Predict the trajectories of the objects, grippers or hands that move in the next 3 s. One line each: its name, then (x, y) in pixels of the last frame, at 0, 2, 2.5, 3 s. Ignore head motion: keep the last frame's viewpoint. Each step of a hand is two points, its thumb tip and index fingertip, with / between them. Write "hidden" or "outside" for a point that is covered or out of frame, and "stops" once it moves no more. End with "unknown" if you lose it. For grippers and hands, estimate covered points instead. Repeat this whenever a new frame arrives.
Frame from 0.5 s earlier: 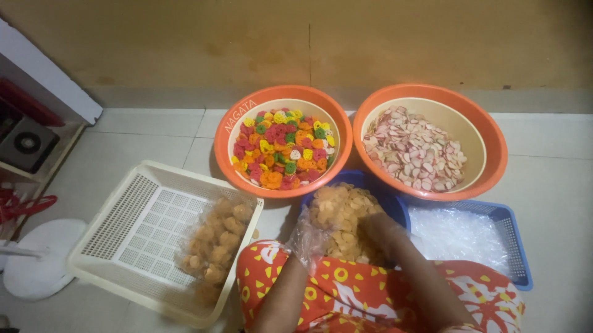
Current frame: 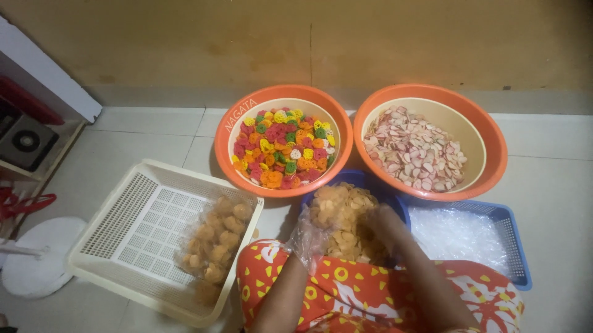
left hand: (309, 205)/(324, 201) (313, 212)/(327, 203) (314, 228)/(318, 211) (300, 219)/(305, 205)
right hand: (359, 218)/(364, 228) (346, 215)/(357, 222) (362, 189)/(365, 188) (358, 171)/(353, 165)

